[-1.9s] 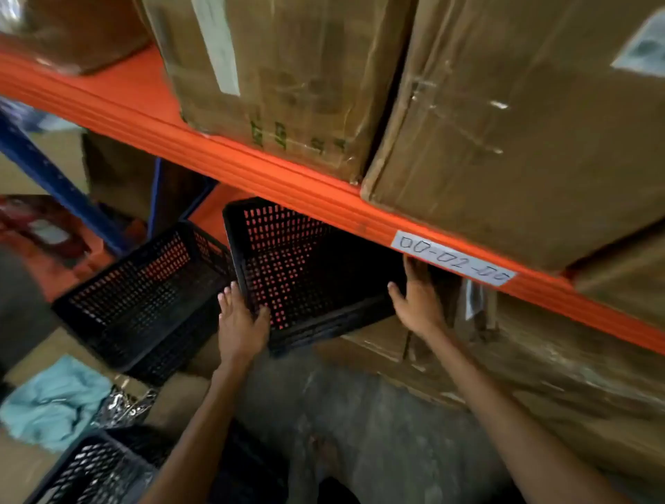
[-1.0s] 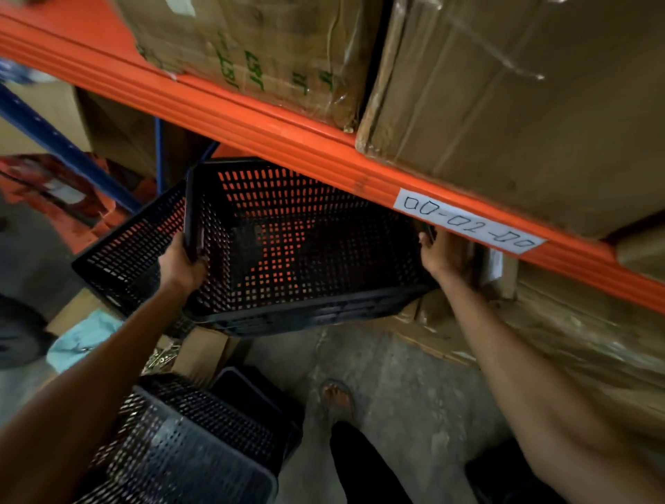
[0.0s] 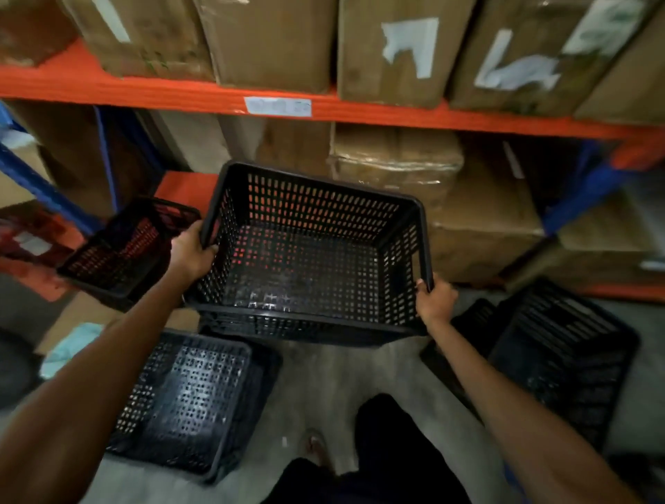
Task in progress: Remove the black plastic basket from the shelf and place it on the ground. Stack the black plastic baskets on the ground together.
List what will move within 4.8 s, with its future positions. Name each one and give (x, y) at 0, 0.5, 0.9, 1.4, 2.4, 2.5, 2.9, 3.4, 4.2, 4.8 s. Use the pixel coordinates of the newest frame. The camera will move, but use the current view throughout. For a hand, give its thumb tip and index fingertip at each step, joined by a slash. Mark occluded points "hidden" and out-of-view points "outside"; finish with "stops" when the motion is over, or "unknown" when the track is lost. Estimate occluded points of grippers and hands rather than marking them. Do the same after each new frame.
black plastic basket: (312, 258) (376, 330) (367, 342) (368, 336) (360, 339) (360, 339) (360, 339) (360, 339) (360, 339) hidden
black plastic basket: (561, 353) (561, 353) (561, 353) (561, 353) (561, 353) (561, 353) (561, 353) (560, 355) (502, 336) (389, 327)
left hand: (216, 251)/(207, 233) (303, 321)/(293, 307) (309, 345)/(301, 336) (316, 339)/(307, 335) (418, 393)/(409, 380) (447, 386)/(439, 376) (528, 377)/(500, 361) (521, 406)/(496, 411) (424, 308)/(408, 313) (327, 300)/(318, 303)
right hand: (421, 280)/(425, 279) (468, 344)/(469, 346) (434, 353)/(439, 353) (422, 356)/(433, 354) (477, 424)/(488, 407) (521, 441)/(536, 426) (610, 384)/(620, 367) (581, 311)/(589, 307) (577, 327)/(585, 318) (458, 329)/(467, 329)

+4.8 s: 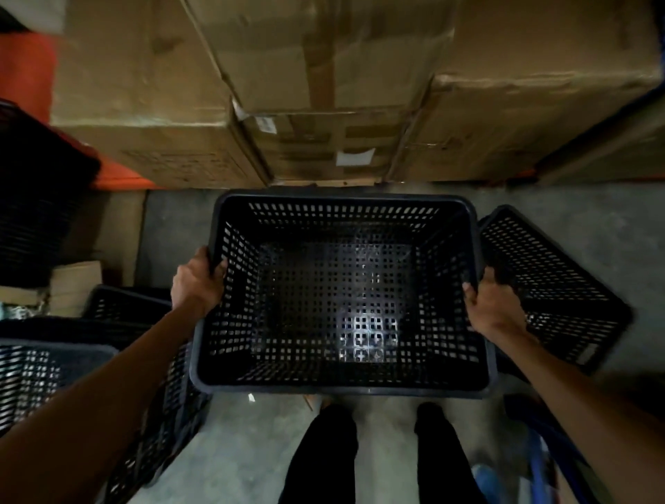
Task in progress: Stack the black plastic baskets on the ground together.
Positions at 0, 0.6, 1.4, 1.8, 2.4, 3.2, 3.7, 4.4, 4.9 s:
black plastic basket: (343, 294) (344, 283) (350, 286) (349, 294) (346, 294) (331, 292) (318, 290) stops
left hand: (225, 260)/(213, 265) (220, 253)/(208, 253) (224, 243)/(213, 249) (222, 251)/(211, 257) (222, 266)/(205, 246) (210, 273)/(190, 252) (211, 292)/(187, 265) (309, 281)/(294, 239) (510, 272)/(495, 248)
right hand: (467, 282)/(481, 279) (441, 273)/(458, 270) (443, 261)/(462, 259) (442, 270)/(461, 269) (434, 280)/(457, 254) (427, 281)/(445, 248) (408, 294)/(430, 261) (459, 308)/(488, 274) (604, 347)/(638, 341)

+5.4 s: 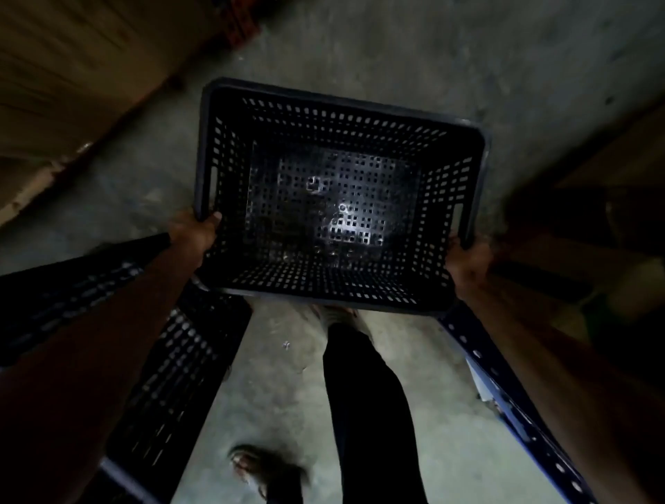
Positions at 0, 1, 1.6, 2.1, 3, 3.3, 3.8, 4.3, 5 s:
black plastic basket: (338, 197) hidden hidden outside outside outside outside outside outside

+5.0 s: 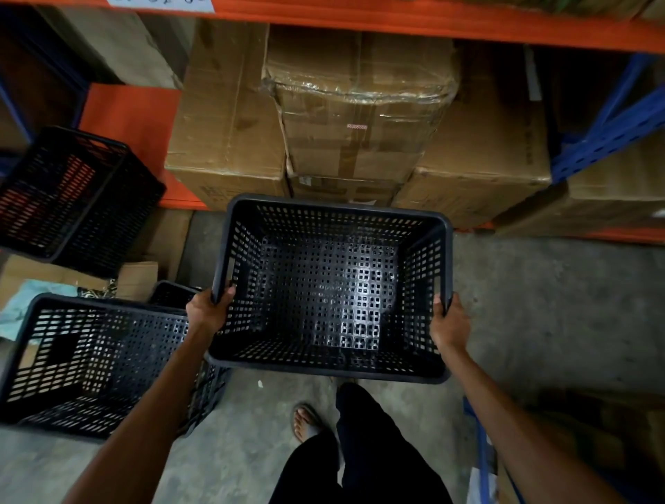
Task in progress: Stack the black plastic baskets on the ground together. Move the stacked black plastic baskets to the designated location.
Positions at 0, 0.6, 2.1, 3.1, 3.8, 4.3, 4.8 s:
black plastic basket: (332, 289) (336, 287) (327, 344) stops
black plastic basket: (104, 364) (104, 364) (104, 364) (104, 364) (37, 375) outside outside
left hand: (234, 287)/(224, 294) (233, 285)/(220, 306) (236, 295)/(234, 253) (1, 382)/outside outside outside outside
right hand: (440, 295)/(445, 301) (442, 291)/(447, 297) (423, 300)/(445, 271) (163, 380)/(202, 368) (137, 368)/(152, 340) outside outside

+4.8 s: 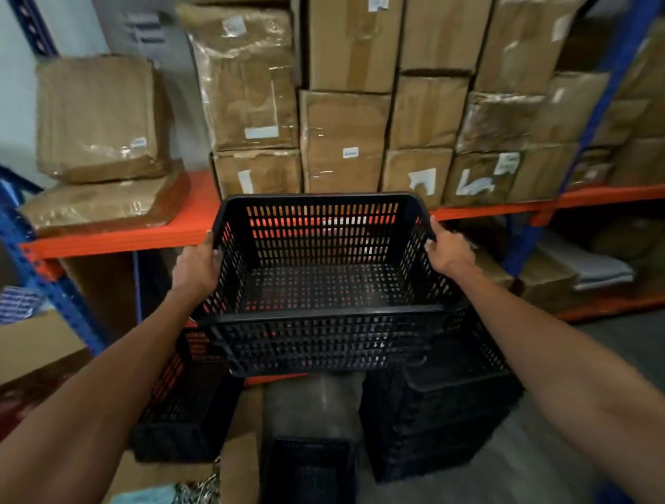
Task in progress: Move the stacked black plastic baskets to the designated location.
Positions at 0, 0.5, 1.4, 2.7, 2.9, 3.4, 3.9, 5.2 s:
black plastic basket: (327, 281) (391, 279) (468, 289) (501, 287) (502, 285) (501, 287) (514, 316) (514, 316)
left hand: (216, 252)/(210, 234) (296, 257)/(286, 243) (381, 277)/(369, 264) (413, 281)/(398, 269) (415, 283)/(399, 269) (414, 285)/(399, 269) (426, 295)/(407, 265) outside
right hand: (431, 240)/(433, 216) (467, 242)/(467, 222) (520, 255)/(515, 240) (546, 262)/(541, 245) (544, 262)/(540, 245) (548, 266)/(543, 248) (534, 273)/(535, 252) (313, 440)/(306, 421)

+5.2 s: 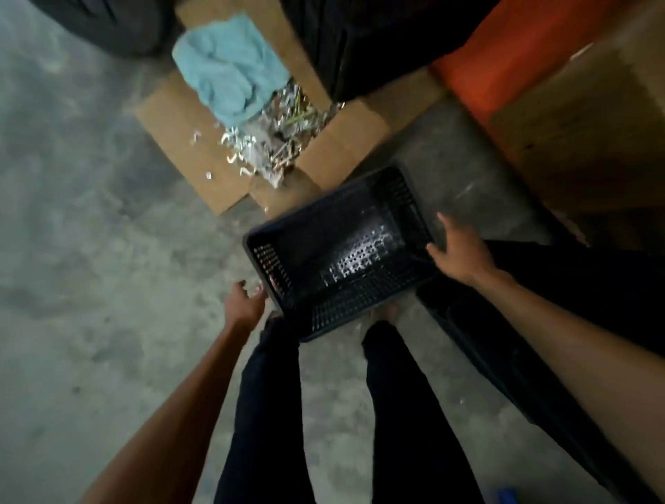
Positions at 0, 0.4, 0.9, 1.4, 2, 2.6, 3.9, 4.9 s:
black plastic basket: (341, 253) (343, 246) (334, 256) outside hidden hidden hidden hidden
left hand: (266, 290)/(245, 285) (288, 300)/(280, 301) (205, 282)/(187, 253) unknown
right hand: (429, 246)/(446, 215) (409, 227)/(428, 217) (454, 219)/(461, 221) unknown

